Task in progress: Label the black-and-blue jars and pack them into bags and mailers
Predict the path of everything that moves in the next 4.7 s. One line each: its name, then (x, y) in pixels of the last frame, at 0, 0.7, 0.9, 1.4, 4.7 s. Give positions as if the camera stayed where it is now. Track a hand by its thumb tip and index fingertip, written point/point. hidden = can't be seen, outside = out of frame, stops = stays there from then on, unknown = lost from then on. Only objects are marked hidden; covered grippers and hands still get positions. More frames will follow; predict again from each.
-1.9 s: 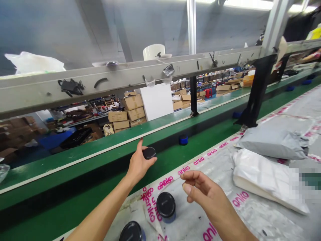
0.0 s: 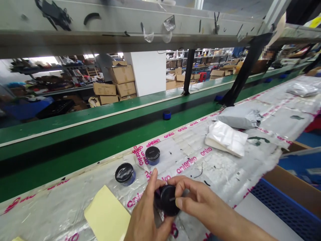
blue jar with black lid: (169, 200) (169, 200) (169, 200) (170, 201) (160, 163)
left hand: (165, 210)/(154, 172) (165, 212)/(155, 172) (166, 211)/(155, 172) (166, 212)/(156, 174) (151, 185)/(128, 144)
right hand: (177, 201)/(180, 202) (179, 202)/(178, 206) (179, 201)/(178, 206) (179, 201)/(179, 206) (162, 148)/(152, 165)

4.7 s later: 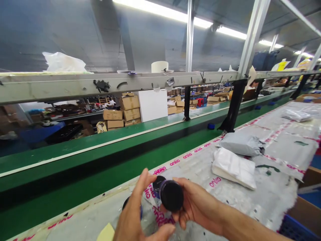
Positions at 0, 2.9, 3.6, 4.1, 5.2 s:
blue jar with black lid: (171, 195) (169, 231) (162, 226) (160, 230) (156, 223)
left hand: (164, 221)/(142, 174) outside/(150, 193) (171, 236)/(146, 194) outside/(151, 194) (166, 229)/(146, 189)
right hand: (171, 178)/(163, 197) (182, 208)/(185, 215) (174, 221)/(178, 233) (175, 217)/(177, 229) (175, 208)/(171, 208)

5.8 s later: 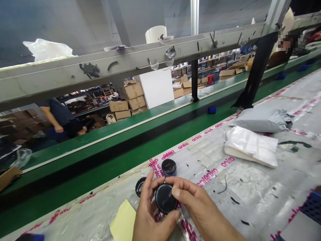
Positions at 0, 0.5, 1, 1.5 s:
blue jar with black lid: (166, 199) (160, 196) stops
left hand: (174, 208)/(151, 173) (170, 197)/(148, 175) (168, 197)/(148, 176) (166, 198)/(149, 177)
right hand: (173, 190)/(175, 199) (168, 193)/(170, 202) (166, 195)/(167, 203) (164, 196)/(165, 204)

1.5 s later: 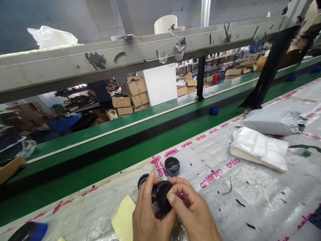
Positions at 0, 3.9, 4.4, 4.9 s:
blue jar with black lid: (164, 195) (192, 160) stops
blue jar with black lid: hidden (170, 201) (172, 209) (174, 218)
right hand: (168, 194)/(169, 202) (175, 181)/(165, 194) (171, 175)/(168, 177) (164, 179)/(168, 188)

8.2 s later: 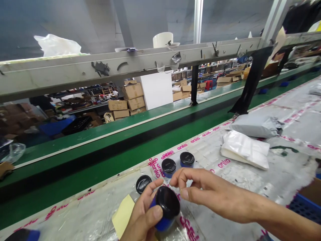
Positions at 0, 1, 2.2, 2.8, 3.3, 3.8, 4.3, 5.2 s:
blue jar with black lid: (165, 207) (159, 200) stops
left hand: (161, 206)/(164, 184) (152, 189)/(159, 181) (151, 185)/(164, 185) stops
right hand: (180, 192)/(185, 197) (171, 197)/(177, 209) (169, 197)/(174, 206) (169, 196)/(173, 210) (170, 197)/(172, 209) (174, 199)/(172, 209) stops

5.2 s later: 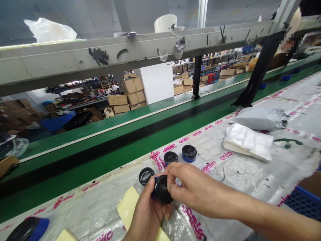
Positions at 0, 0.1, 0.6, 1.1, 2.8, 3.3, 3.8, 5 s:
blue jar with black lid: (162, 189) (162, 189) (163, 190) (162, 190) (204, 145) stops
small clear plastic bag: hidden hidden hidden hidden (247, 132) (246, 135) (260, 130) (219, 165)
right hand: (177, 189)/(176, 196) (177, 189)/(176, 196) (176, 189)/(174, 196) (171, 185)/(174, 186) (240, 140)/(238, 136) (243, 139)/(248, 142) (254, 130)/(253, 135) (224, 159)/(226, 161)

